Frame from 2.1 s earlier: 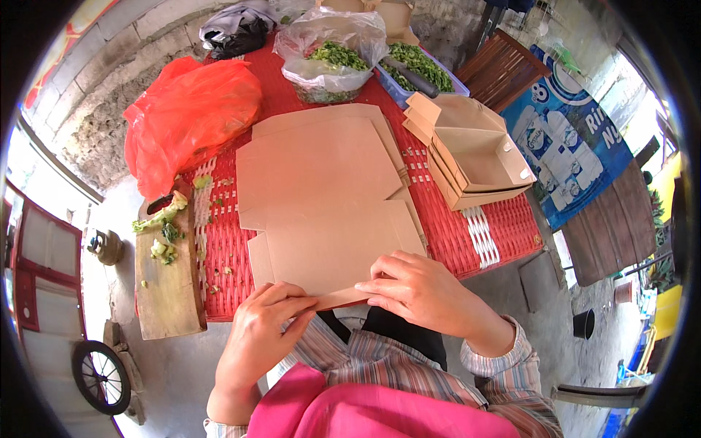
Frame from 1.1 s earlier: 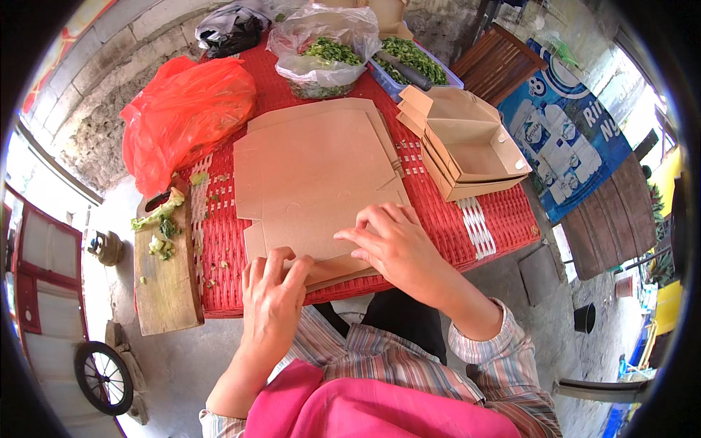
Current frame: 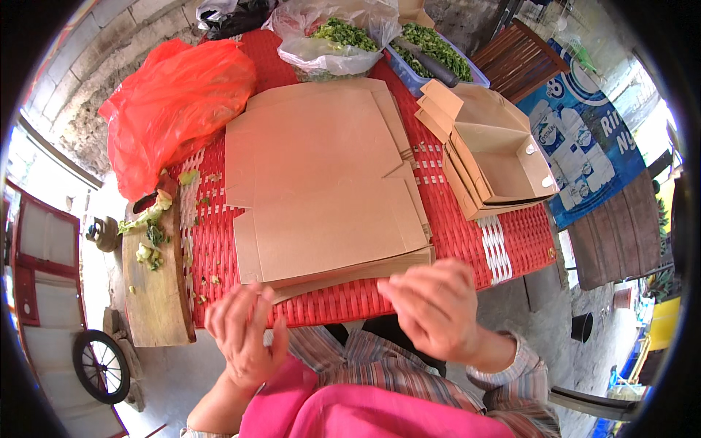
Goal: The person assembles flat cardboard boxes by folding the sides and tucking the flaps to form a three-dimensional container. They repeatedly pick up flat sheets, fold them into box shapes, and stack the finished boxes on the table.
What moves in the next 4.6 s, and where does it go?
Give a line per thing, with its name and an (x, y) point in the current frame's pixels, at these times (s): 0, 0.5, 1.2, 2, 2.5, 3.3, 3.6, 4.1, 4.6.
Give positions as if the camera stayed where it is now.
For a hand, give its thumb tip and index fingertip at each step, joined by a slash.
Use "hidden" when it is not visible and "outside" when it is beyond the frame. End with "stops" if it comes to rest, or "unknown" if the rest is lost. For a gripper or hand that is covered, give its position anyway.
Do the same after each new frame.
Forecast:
brown cardboard box blank: (321, 181) (320, 187) (319, 175) (321, 160) (318, 173) (331, 172) (334, 174) (331, 217) (327, 222)
stack of flat cardboard blanks: (392, 131) (392, 131) (392, 131) (356, 252) (372, 262) (380, 259) (382, 255) (421, 185) (415, 185)
left hand: (277, 313)/(263, 286) (270, 288)/(271, 284) (272, 308)/(271, 307) (365, 293)/(343, 236) (335, 285)/(339, 245) (341, 287)/(330, 250) (313, 276)/(329, 247) (320, 375)/(330, 351) (302, 341)/(303, 299)
right hand: (392, 298)/(381, 271) (391, 275)/(391, 266) (392, 253)/(382, 241) (402, 216)/(399, 203) (398, 221)/(390, 206) (425, 271)/(432, 245) (428, 265)/(433, 245) (391, 321)/(389, 300) (386, 328)/(380, 294)

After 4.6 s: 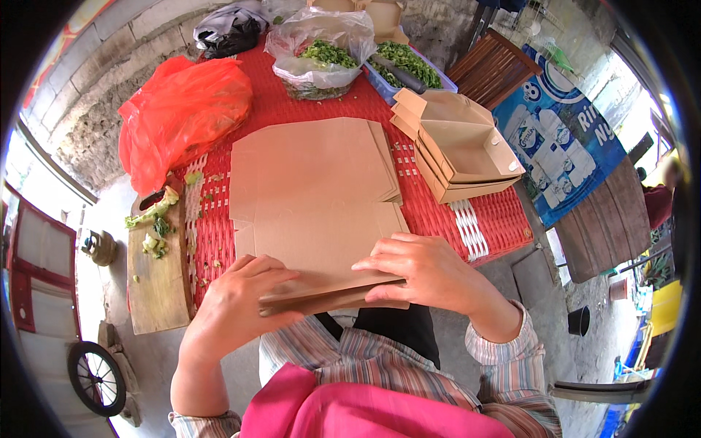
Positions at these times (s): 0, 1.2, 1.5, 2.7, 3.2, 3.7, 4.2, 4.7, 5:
brown cardboard box blank: (312, 206) (311, 201) (312, 201) (318, 219) (318, 212) (323, 216) (323, 219) (322, 214) (314, 214)
stack of flat cardboard blanks: (383, 170) (312, 137) stops
narrow cardboard divider strip: (329, 302) (341, 288) stops
left hand: (295, 318)/(294, 277) (274, 318)/(288, 288) (242, 319)/(256, 292) (262, 306)/(270, 286) (279, 260)/(223, 206) (304, 295)/(319, 263) (292, 313)/(299, 276) (250, 294)/(241, 261) (242, 274)/(228, 253)
right hand: (371, 300)/(363, 270) (379, 304)/(357, 280) (415, 290)/(388, 273) (407, 262)/(394, 242) (384, 237)/(406, 173) (364, 290)/(342, 263) (388, 287)/(361, 262) (418, 255)/(416, 228) (406, 258)/(415, 229)

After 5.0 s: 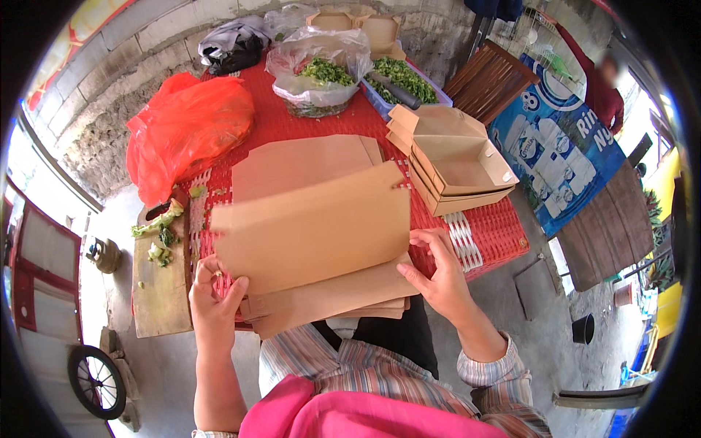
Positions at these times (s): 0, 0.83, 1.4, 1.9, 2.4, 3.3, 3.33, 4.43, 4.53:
brown cardboard box blank: (312, 228) (300, 224) (302, 237) (308, 240) (306, 242) (270, 162) (273, 162) (304, 207) (301, 205)
left hand: (243, 284)/(231, 263) (264, 306)/(248, 285) (281, 317)/(304, 283) (276, 334)/(300, 298) (289, 312)/(289, 285) (245, 241)/(260, 235) (251, 242)/(264, 233) (282, 265)/(278, 233) (278, 264)/(285, 238)
right hand: (400, 270)/(409, 242) (382, 267)/(382, 225) (370, 283)/(343, 257) (356, 315)/(342, 290) (398, 284)/(383, 266) (332, 212)/(356, 159) (336, 206)/(355, 163) (349, 249)/(337, 232) (348, 244)/(334, 225)

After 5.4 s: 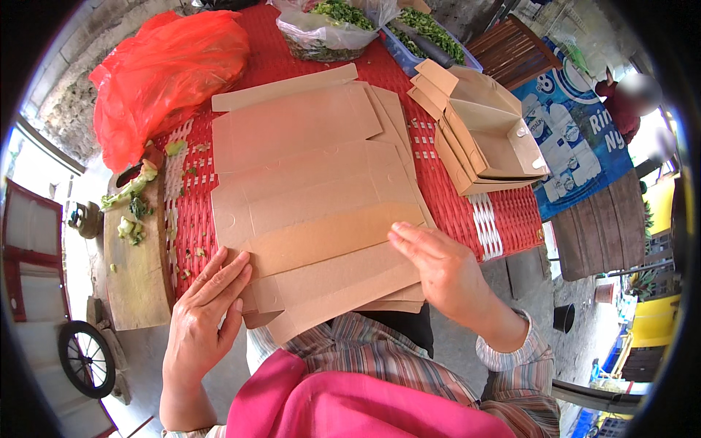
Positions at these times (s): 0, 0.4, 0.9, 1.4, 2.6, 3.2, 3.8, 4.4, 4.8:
brown cardboard box blank: (310, 181) (310, 179) (294, 222) (306, 199) (303, 188) (292, 204) (298, 209) (292, 200) (285, 194)
left hand: (232, 303)/(246, 271) (232, 299)/(250, 273) (226, 293)/(255, 265) (324, 308)/(345, 272) (347, 285)/(357, 234) (254, 315)/(244, 262) (248, 315)/(255, 297) (245, 267)/(246, 264) (250, 267)/(249, 247)
right hand: (419, 263)/(398, 235) (333, 268)/(309, 215) (343, 339)/(329, 330) (408, 273)/(413, 256) (404, 270)/(393, 235) (414, 261)/(380, 232) (330, 328)/(307, 292) (331, 312)/(304, 278) (322, 291)/(290, 267)

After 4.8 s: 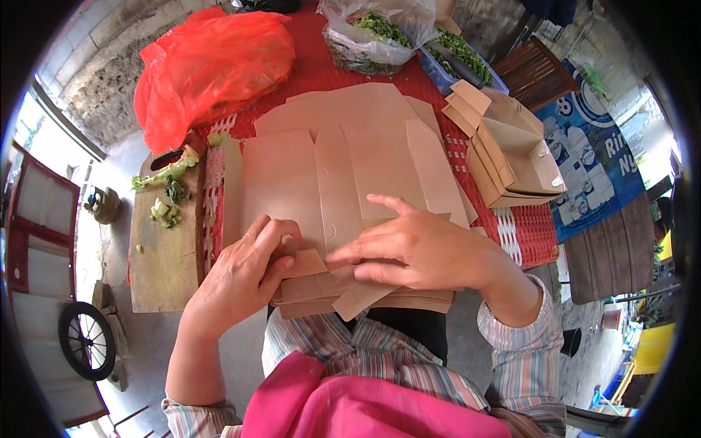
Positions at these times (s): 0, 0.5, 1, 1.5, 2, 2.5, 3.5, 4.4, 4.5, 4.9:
brown cardboard box blank: (334, 192) (320, 189) (321, 186) (323, 183) (324, 186) (326, 185) (352, 189) (354, 247) (374, 227) (366, 176)
left hand: (291, 259)/(293, 239) (294, 305)/(301, 258) (315, 315)/(310, 263) (287, 321)/(279, 270) (240, 270)/(224, 271) (235, 264)/(220, 269) (276, 283)/(262, 248) (269, 244)/(242, 194) (259, 241)/(249, 213) (365, 251)/(376, 214)
right hand: (362, 285)/(333, 261) (353, 263)/(329, 243) (349, 275)/(333, 251) (341, 291)/(312, 261) (338, 284)/(308, 258) (354, 274)/(314, 255) (321, 302)/(293, 260) (480, 335)/(492, 309) (503, 266)/(529, 221) (457, 244)/(468, 214)

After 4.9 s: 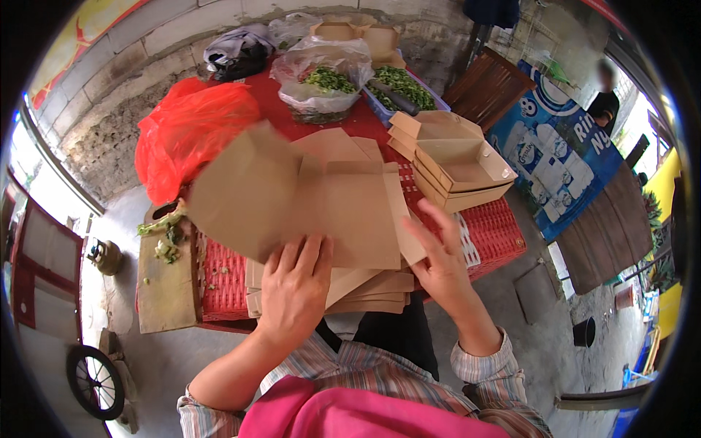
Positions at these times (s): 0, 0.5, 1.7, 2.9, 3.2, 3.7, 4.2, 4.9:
brown cardboard box blank: (312, 208) (320, 224) (316, 226) (316, 227) (314, 215) (307, 217) stops
left hand: (320, 268)/(324, 237) (347, 298)/(356, 278) (365, 299)/(367, 266) (294, 288)/(296, 278) (292, 260)/(296, 251) (297, 265)/(303, 237) (266, 306)/(250, 263) (279, 312)/(278, 281)
right hand: (405, 253)/(403, 225) (416, 271)/(413, 260) (400, 279)/(382, 258) (342, 270)/(325, 250) (344, 267)/(321, 246) (348, 284)/(329, 258) (327, 295)/(290, 275) (323, 289)/(289, 268)

